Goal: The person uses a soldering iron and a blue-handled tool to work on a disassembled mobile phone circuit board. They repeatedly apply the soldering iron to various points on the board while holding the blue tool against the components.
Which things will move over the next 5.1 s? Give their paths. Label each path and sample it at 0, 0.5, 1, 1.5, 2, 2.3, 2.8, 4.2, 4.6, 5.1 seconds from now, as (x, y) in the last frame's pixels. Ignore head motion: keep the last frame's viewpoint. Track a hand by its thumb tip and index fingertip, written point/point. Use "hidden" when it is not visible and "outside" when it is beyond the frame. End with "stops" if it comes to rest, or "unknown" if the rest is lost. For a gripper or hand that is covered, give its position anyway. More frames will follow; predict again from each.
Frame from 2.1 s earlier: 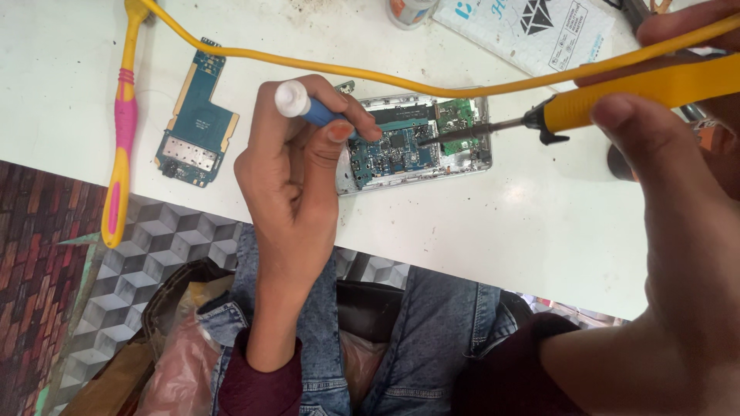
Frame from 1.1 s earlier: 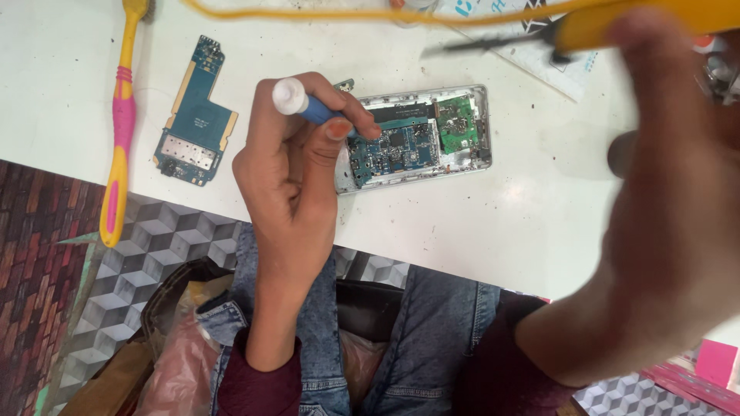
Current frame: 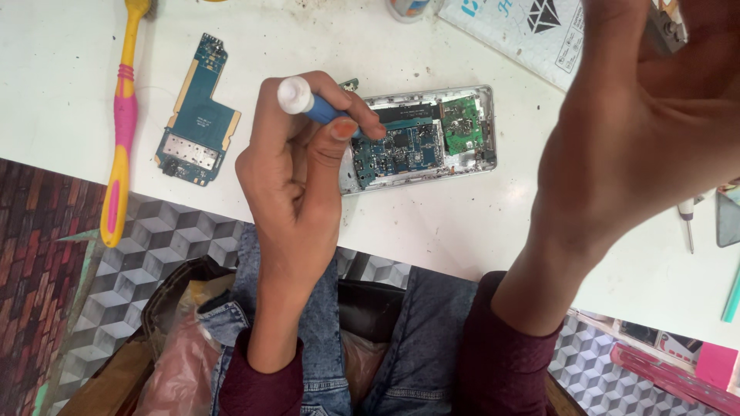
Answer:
yellow soldering iron: (672, 38) (675, 73) (678, 104) (667, 97) (657, 93) (653, 102) (704, 131) outside stops
left hand: (341, 110)/(345, 118) (343, 110)/(347, 118) (348, 110)/(348, 117) (349, 109)/(350, 114) (348, 107)/(348, 113) (344, 105)/(344, 115) (329, 99)/(334, 106) (346, 110)/(336, 121) (346, 110)/(334, 108) (355, 117)/(344, 121)
right hand: outside (600, 8)/outside (658, 70)/(705, 34) (659, 102)/(693, 71) (667, 119)/(694, 85) (661, 142)/(680, 115) (674, 142)/outside (688, 117)/outside (679, 120)/outside (684, 113)/outside

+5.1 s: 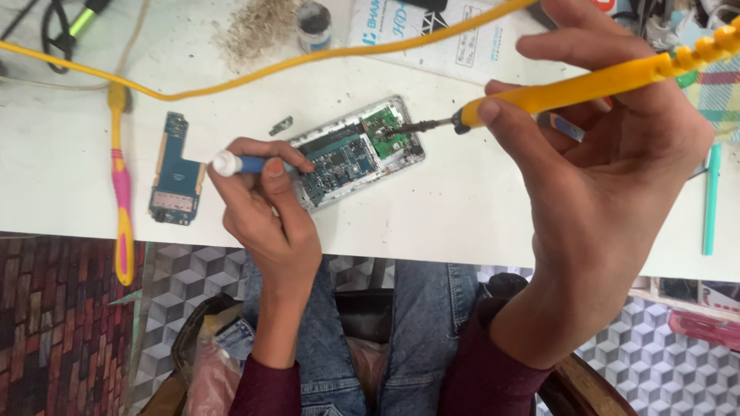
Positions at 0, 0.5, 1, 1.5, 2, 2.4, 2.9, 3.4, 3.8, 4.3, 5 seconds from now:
yellow soldering iron: (534, 99) (528, 97) (527, 97) (521, 102) (517, 94) (525, 104) (525, 109) (519, 103) (510, 110) (544, 54) (405, 39)
blue screwdriver with white cap: (253, 165) (291, 187) (465, 109) (457, 119) (254, 179) (238, 187) (213, 202) (202, 204) (210, 202) (220, 202) (219, 212)
left hand: (273, 159)/(271, 162) (312, 171)/(304, 156) (422, 119)/(461, 94) (410, 136)/(466, 93) (273, 167)/(275, 161) (248, 180)/(246, 180) (215, 191)/(209, 190) (204, 196)/(197, 192) (214, 200)/(207, 196) (222, 193)/(220, 190) (226, 199)/(219, 195)
right hand: (487, 101)/(533, 63) (478, 102)/(528, 54) (477, 109)/(533, 53) (478, 116)/(534, 63) (492, 100)/(528, 76) (501, 107)/(524, 90) (497, 117)/(523, 98) (501, 114)/(530, 92) (490, 123)/(515, 97) (515, 86)/(550, 73) (357, 32)/(385, 35)

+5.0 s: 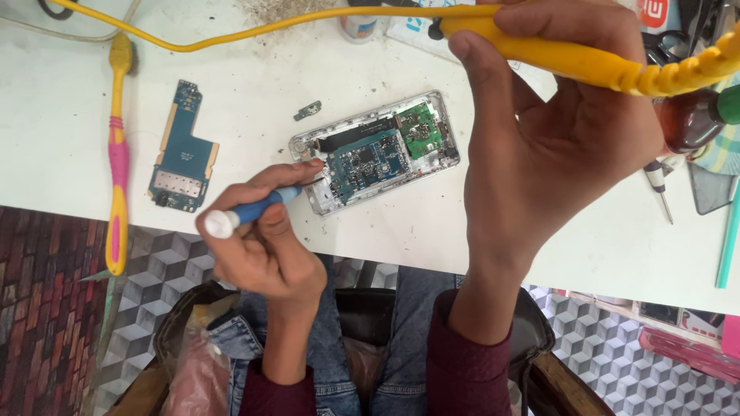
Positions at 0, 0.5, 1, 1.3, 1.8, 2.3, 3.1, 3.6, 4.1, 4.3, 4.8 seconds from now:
yellow soldering iron: (526, 46) (648, 132) (608, 140) (610, 140) (608, 140) (623, 166) (586, 258) (617, 247) (617, 239) (608, 235) (616, 244)
blue screwdriver with white cap: (258, 208) (264, 206) (263, 204) (264, 204) (265, 202) (235, 188) (301, 209) (305, 203) (313, 198) stops
left hand: (268, 195)/(258, 188) (272, 197)/(264, 189) (271, 194)/(263, 188) (275, 192)/(267, 186) (277, 191)/(267, 182) (244, 187)/(247, 177) (314, 196)/(311, 196) (319, 185)/(314, 188) (320, 183)/(319, 188) stops
right hand: (465, 28)/(506, 38) (605, 136)/(646, 119) (557, 142)/(625, 124) (566, 138)/(628, 124) (561, 136)/(620, 119) (558, 170)/(611, 150) (538, 237)/(578, 250) (562, 227)/(593, 234) (568, 227)/(602, 231) (563, 226)/(597, 228) (568, 232)/(603, 236)

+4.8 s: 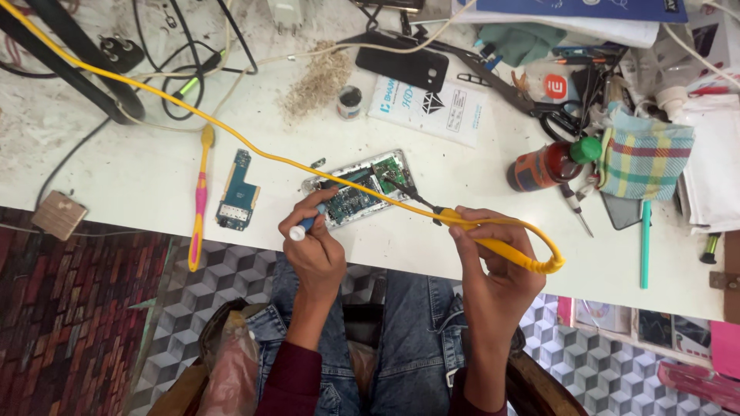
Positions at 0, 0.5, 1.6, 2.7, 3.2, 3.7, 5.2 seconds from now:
yellow soldering iron: (481, 236) (482, 237) (487, 239) (477, 190) (482, 189) (467, 193) (409, 156)
blue screwdriver with white cap: (309, 222) (313, 223) (313, 218) (300, 208) stops
left hand: (316, 214)/(314, 214) (320, 212)/(317, 214) (316, 215)/(319, 212) (304, 205)/(310, 204) (306, 201)/(310, 199) stops
right hand: (456, 232)/(471, 232) (456, 233)/(471, 233) (464, 241)/(477, 237) (451, 192)/(468, 183) (456, 195)/(477, 182) (442, 197)/(458, 185) (394, 154)/(408, 145)

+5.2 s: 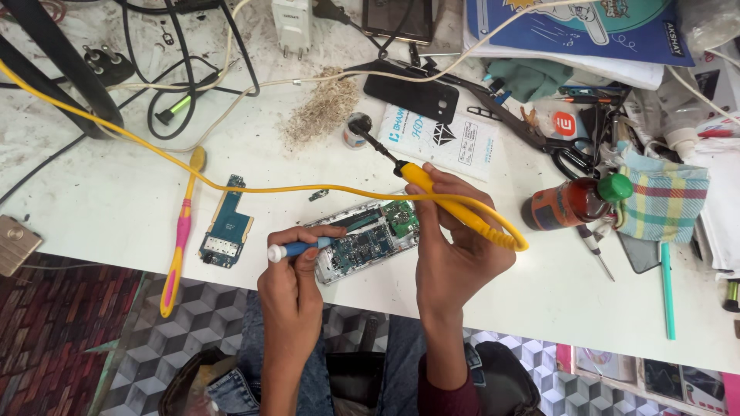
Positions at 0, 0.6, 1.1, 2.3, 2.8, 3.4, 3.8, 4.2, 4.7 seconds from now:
yellow soldering iron: (437, 193) (428, 174) (509, 195) (508, 211) (498, 210) (498, 221) (491, 226) (496, 227) (500, 235)
blue screwdriver with white cap: (302, 247) (302, 248) (300, 249) (297, 247) (297, 248) (295, 247) (253, 283) (375, 352) hidden
left hand: (306, 244)/(312, 238) (307, 244)/(313, 238) (306, 244)/(313, 239) (302, 241)/(310, 237) (302, 242)/(309, 237) (301, 242)/(309, 237) (280, 273)/(282, 266) (377, 352)/(377, 345) (379, 348)/(371, 334)
right hand: (418, 190)/(437, 180) (416, 174)/(428, 156) (499, 178)/(508, 164) (488, 217)/(499, 192) (478, 218)/(489, 192) (471, 228)/(502, 199) (463, 233)/(511, 205) (471, 231)/(516, 205) (478, 240)/(515, 214)

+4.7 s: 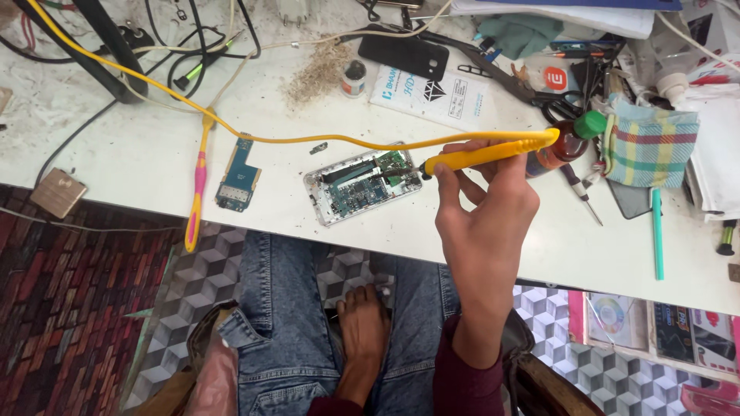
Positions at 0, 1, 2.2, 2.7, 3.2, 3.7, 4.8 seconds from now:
yellow soldering iron: (460, 159) (472, 170) (476, 189) (466, 184) (472, 188) (478, 184) (487, 189)
blue screwdriver with white cap: hidden hidden hidden hidden (385, 263) (279, 217) (288, 182)
left hand: (379, 306)/(371, 293) (383, 293)/(376, 288) (377, 290)/(372, 276) (380, 293)/(375, 275) (383, 286)/(377, 266) (302, 217)/(298, 204) (304, 180)/(299, 172)
right hand: (442, 167)/(471, 138) (449, 171)/(467, 155) (460, 187)/(501, 158) (451, 184)/(472, 169) (454, 187)/(476, 171) (462, 183)/(486, 166) (471, 190)/(497, 169)

